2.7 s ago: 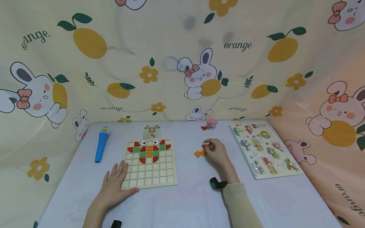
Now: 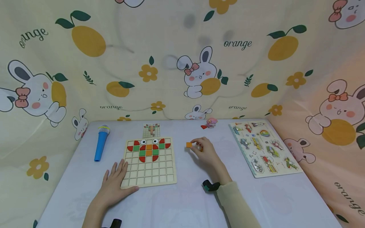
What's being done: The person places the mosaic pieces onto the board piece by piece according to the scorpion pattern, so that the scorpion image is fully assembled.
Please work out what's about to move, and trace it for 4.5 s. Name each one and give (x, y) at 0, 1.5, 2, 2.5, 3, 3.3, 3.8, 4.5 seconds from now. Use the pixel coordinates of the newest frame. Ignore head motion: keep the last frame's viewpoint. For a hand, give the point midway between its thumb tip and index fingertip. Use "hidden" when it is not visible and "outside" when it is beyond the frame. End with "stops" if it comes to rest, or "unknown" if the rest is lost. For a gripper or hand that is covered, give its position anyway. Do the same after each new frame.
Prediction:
orange square tile: (189, 145) (149, 159) stops
right hand: (194, 145) (153, 159) (153, 158) (153, 158) (158, 153) (185, 145) (207, 151) (206, 152)

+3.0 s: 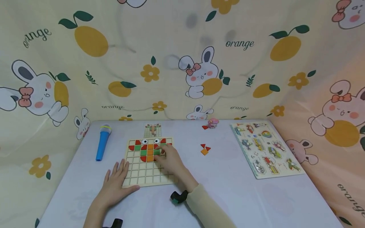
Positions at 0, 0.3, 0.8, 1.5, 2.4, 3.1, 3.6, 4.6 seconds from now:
orange square tile: (205, 151) (205, 151) (205, 151) (204, 152) (201, 150) (172, 157) (150, 162) (149, 165)
right hand: (159, 153) (186, 145) (208, 151) (208, 152) (205, 150) (175, 158) (154, 163) (153, 165)

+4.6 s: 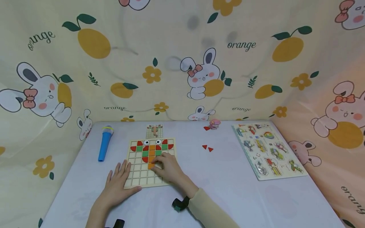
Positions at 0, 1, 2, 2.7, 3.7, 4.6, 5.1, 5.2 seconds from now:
red quarter-circle tile: (207, 129) (207, 129) (206, 128) (205, 130) (189, 141) (188, 141) (187, 141) (183, 141)
right hand: (155, 166) (167, 154) (209, 129) (209, 130) (191, 140) (192, 141) (191, 141) (187, 143)

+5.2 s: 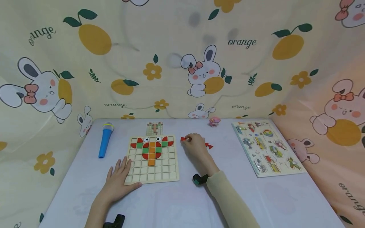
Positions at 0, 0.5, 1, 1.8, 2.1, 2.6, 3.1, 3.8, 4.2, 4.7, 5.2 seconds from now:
red quarter-circle tile: (183, 139) (155, 162) (152, 168) stops
right hand: (187, 140) (159, 162) (156, 170) (154, 170) (154, 170) (153, 170) (155, 168) (210, 144) stops

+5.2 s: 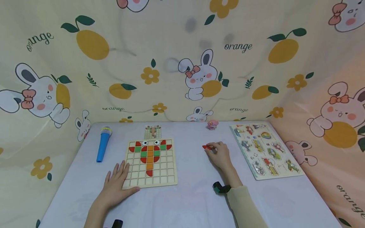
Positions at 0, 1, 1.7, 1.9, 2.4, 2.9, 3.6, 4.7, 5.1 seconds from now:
red triangle tile: (205, 147) (157, 167) (157, 172) stops
right hand: (209, 147) (162, 167) (161, 171) (161, 171) (159, 173) (160, 172) (161, 171) (212, 149) (213, 149)

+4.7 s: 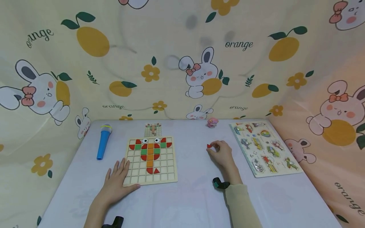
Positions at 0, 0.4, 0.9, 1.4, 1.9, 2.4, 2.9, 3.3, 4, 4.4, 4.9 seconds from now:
red triangle tile: (209, 146) (210, 146) (209, 145) (197, 143) (159, 170) (157, 175) stops
right hand: (212, 147) (213, 147) (213, 146) (200, 144) (162, 172) (161, 177) (160, 176) (161, 173) stops

